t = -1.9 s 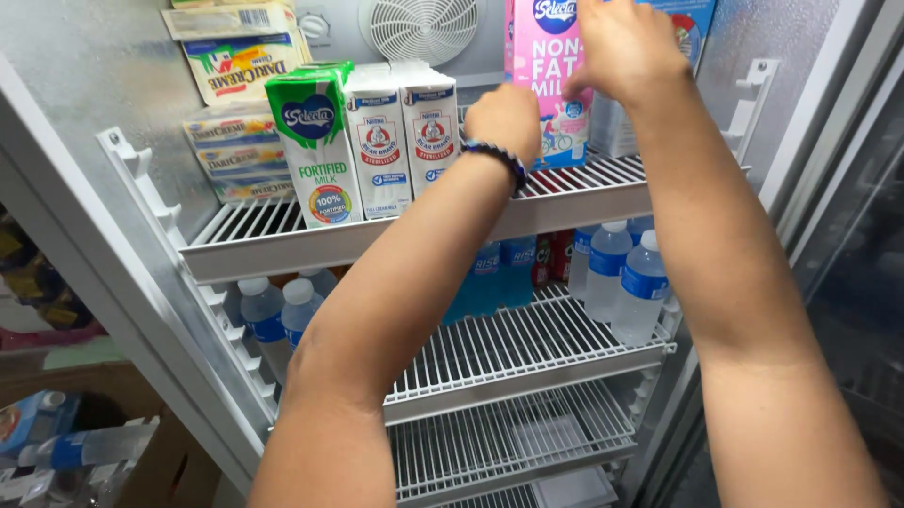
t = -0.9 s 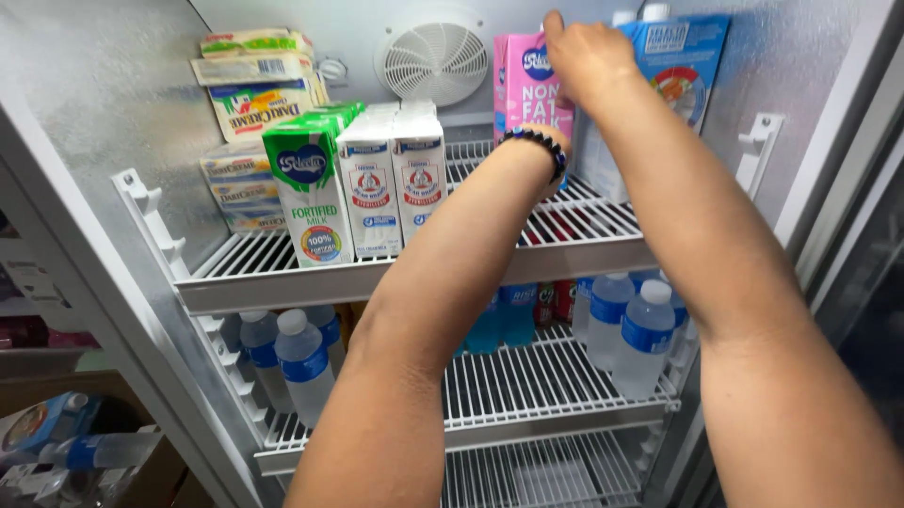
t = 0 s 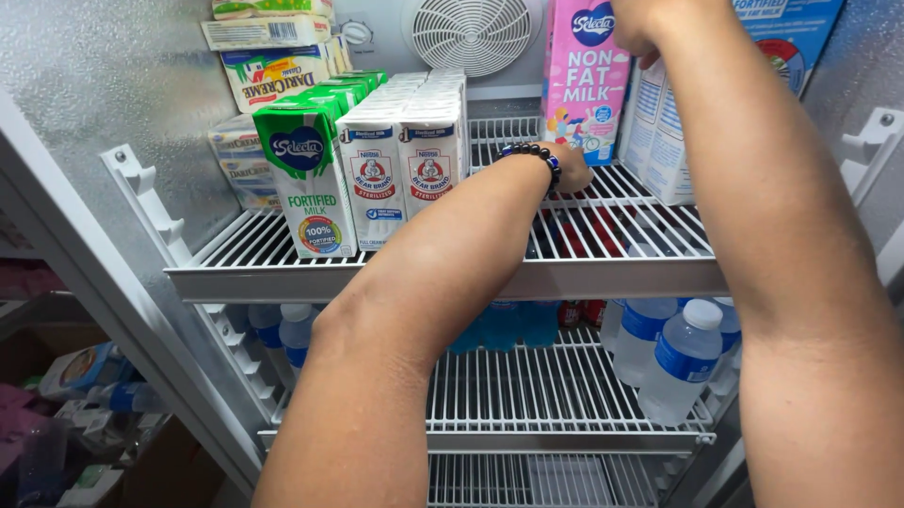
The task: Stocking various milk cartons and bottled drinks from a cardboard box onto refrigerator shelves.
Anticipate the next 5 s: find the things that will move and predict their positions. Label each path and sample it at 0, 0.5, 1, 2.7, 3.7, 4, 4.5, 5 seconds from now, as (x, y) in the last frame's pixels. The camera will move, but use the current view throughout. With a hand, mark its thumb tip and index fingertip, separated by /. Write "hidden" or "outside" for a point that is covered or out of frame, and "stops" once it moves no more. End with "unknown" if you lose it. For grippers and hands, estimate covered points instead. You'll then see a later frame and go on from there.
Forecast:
pink non-fat milk carton: (586, 78) (597, 60) (598, 59) hidden hidden hidden hidden hidden
left hand: (582, 171)/(577, 155) (597, 174)/(580, 151) (591, 180)/(575, 170) outside outside outside outside outside
right hand: (633, 37)/(631, 45) (604, 135)/(560, 137) (624, 163)/(578, 154) outside outside outside outside outside

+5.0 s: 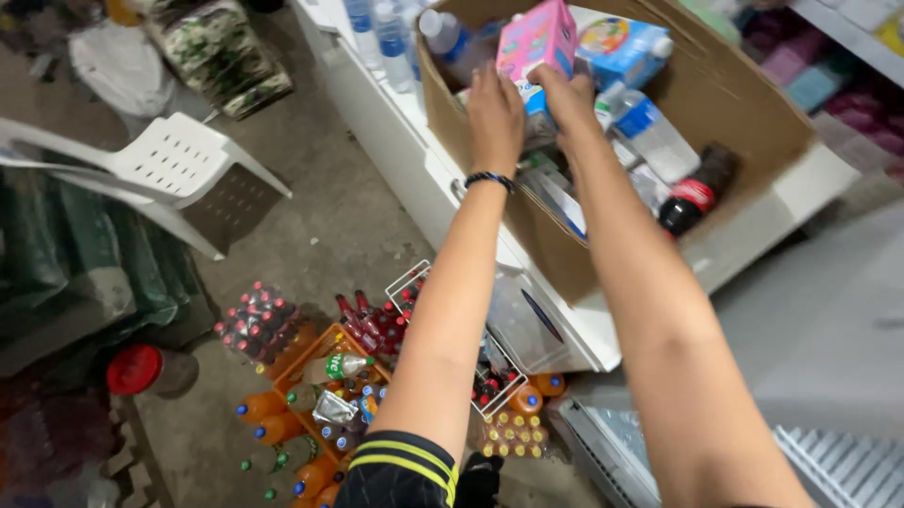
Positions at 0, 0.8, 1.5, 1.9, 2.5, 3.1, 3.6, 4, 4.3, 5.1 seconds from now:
pink non-fat milk carton: (537, 54) outside hidden hidden hidden hidden hidden hidden hidden hidden
left hand: (509, 74)/(491, 54) outside unknown

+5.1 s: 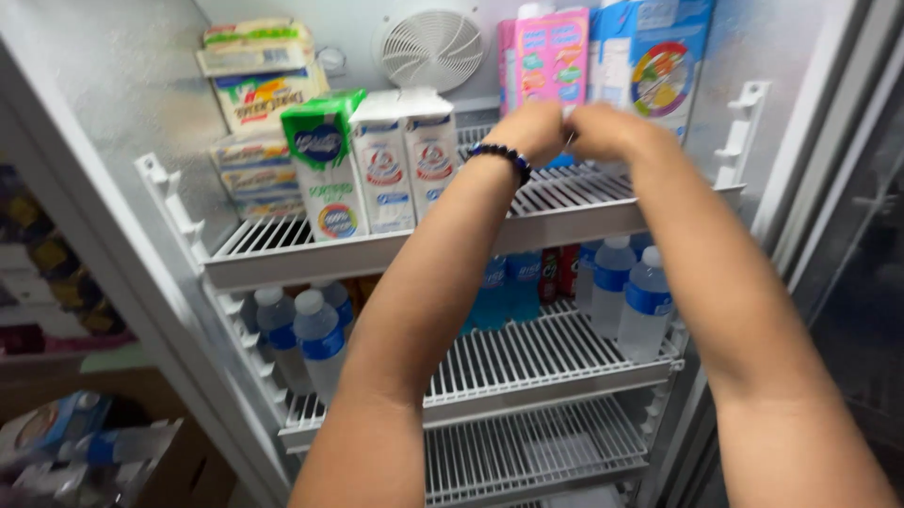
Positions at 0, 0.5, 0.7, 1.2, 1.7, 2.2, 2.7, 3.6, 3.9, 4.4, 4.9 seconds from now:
pink non-fat milk carton: hidden outside outside outside outside outside outside (41, 463) outside outside outside
left hand: (561, 138)/(556, 132) (332, 455)/(331, 425) outside outside outside outside outside outside outside outside outside

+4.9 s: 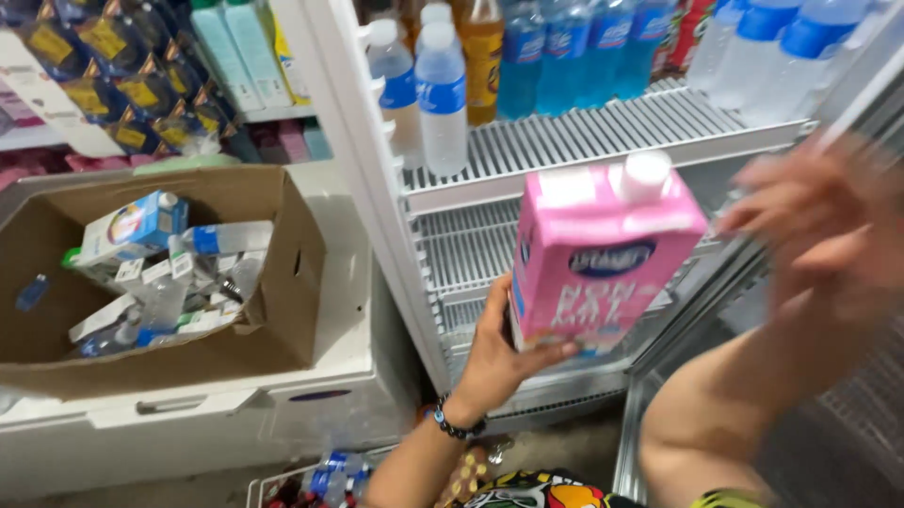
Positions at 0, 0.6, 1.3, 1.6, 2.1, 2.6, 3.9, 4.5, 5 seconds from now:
pink non-fat milk carton: (593, 265) outside outside outside outside outside outside outside hidden
left hand: (576, 351)/(539, 271) outside outside outside outside outside outside outside outside
right hand: (770, 274)/(741, 182) outside outside outside outside outside outside outside unknown

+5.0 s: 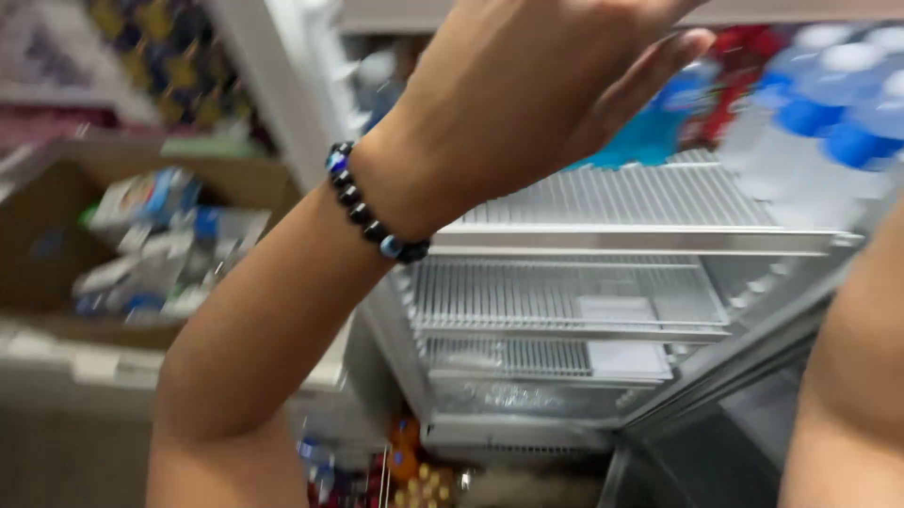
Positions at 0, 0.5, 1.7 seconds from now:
blue and white milk carton: (144, 202) (144, 202) (181, 208)
left hand: (676, 49)/outside (11, 270)/(38, 264) (163, 221)/(139, 205)

